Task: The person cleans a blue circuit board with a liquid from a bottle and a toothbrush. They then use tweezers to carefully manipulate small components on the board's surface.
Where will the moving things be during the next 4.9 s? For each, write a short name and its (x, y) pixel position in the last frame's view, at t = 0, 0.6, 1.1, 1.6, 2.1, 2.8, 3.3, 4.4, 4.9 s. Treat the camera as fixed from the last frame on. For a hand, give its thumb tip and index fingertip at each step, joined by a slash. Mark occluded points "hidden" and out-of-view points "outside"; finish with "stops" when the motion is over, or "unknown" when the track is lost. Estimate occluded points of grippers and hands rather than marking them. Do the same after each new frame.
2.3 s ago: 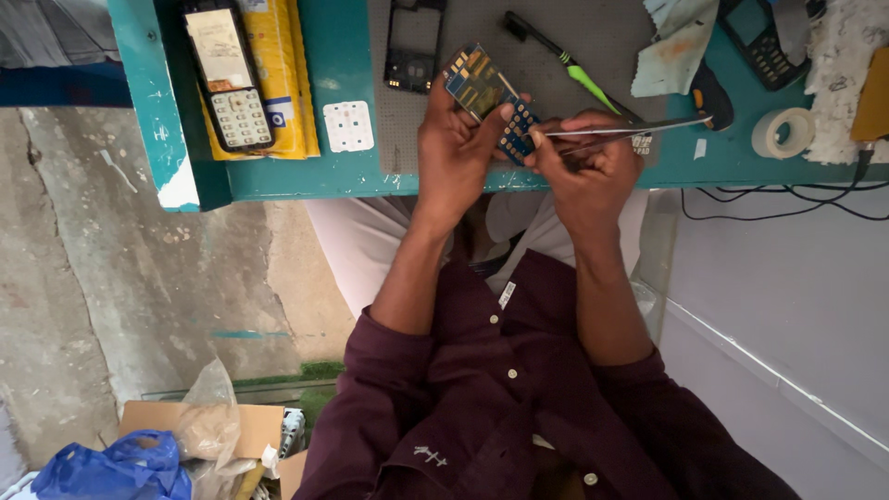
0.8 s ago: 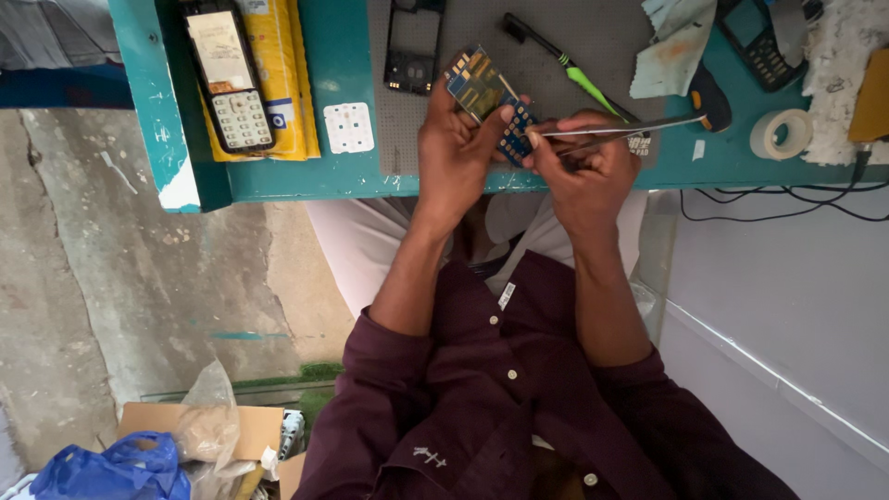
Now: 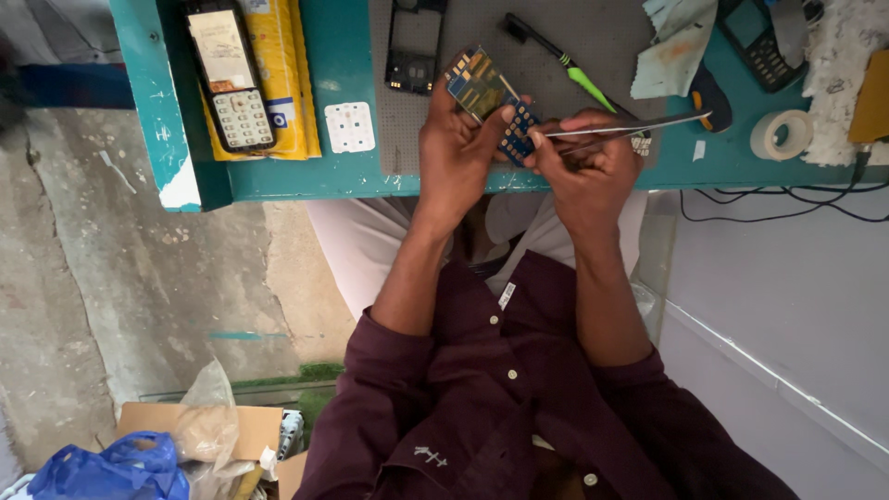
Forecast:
long metal tweezers: (621, 128) (621, 129) (618, 129) (618, 129) (617, 130) (617, 131) (617, 131) (635, 126) (659, 128)
right hand: (538, 136)/(566, 122) (538, 136)/(565, 122) (536, 136)/(562, 123) (534, 136)/(563, 123) (534, 136)/(563, 123) (535, 137)/(561, 124) (534, 138)/(561, 125) (547, 135)/(575, 124) (577, 140)/(606, 124)

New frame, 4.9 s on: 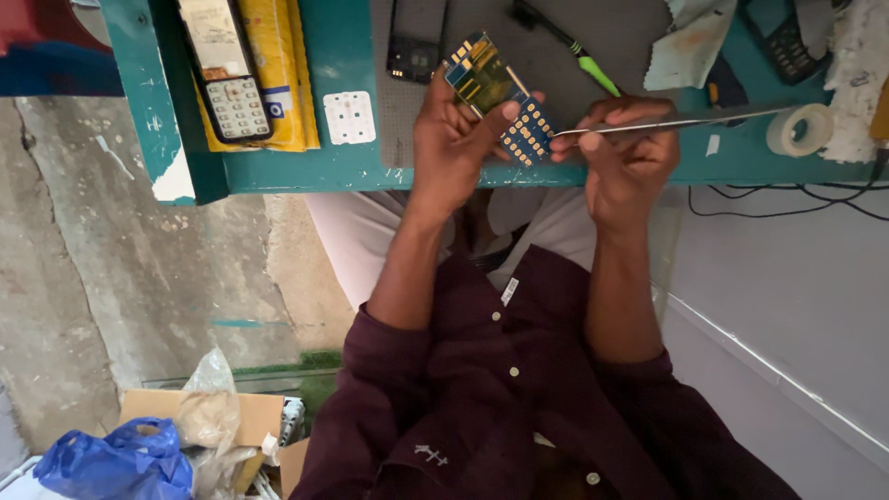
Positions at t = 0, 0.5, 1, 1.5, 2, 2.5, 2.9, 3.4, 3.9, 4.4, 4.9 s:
long metal tweezers: (674, 122) (663, 125) (655, 133) (649, 127) (657, 125) (650, 135) (646, 135) (643, 130) stops
left hand: (512, 104)/(487, 62) (512, 105)/(488, 64) (512, 107)/(487, 58) (514, 106)/(494, 64) (519, 112)/(493, 64) (523, 117)/(503, 74) stops
right hand: (587, 133)/(617, 117) (590, 138)/(615, 116) (575, 134)/(611, 122) (572, 132)/(607, 115) (578, 126)/(616, 111) (565, 125)/(610, 116) (561, 125)/(609, 116) (559, 123)/(602, 115) stops

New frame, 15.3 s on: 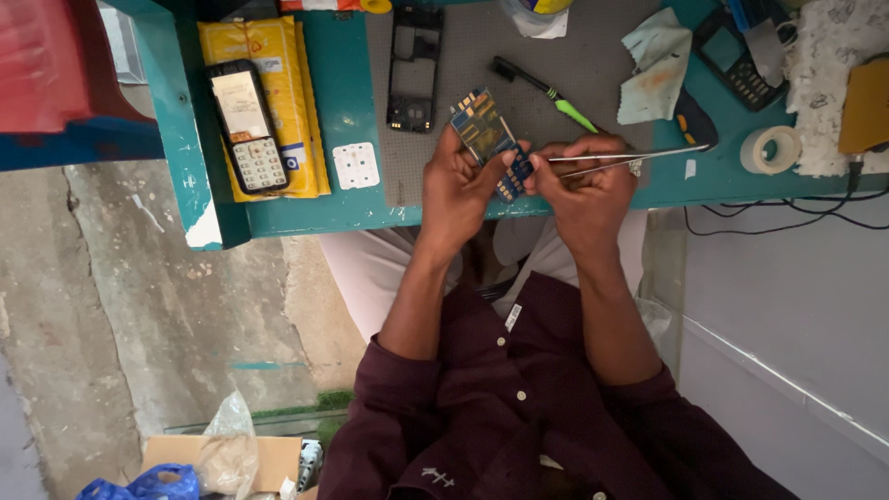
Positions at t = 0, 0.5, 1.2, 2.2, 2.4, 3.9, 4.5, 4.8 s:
blue circuit board: (493, 144) (493, 144) (491, 145) (490, 144) (492, 144) (490, 143) (482, 140) (455, 184)
long metal tweezers: (615, 158) (614, 158) (612, 160) (611, 159) (610, 162) (611, 158) (646, 154) (690, 221)
left hand: (510, 153)/(496, 123) (509, 153)/(495, 123) (509, 153)/(495, 123) (508, 153)/(491, 114) (508, 154)/(492, 117) (507, 152)/(492, 124) (499, 148)/(480, 115) (479, 188)/(460, 152)
right hand: (535, 160)/(567, 149) (537, 159)/(567, 149) (534, 163)/(564, 153) (534, 164)/(564, 154) (535, 163)/(563, 154) (532, 164)/(560, 154) (572, 158)/(601, 143) (610, 206)/(653, 190)

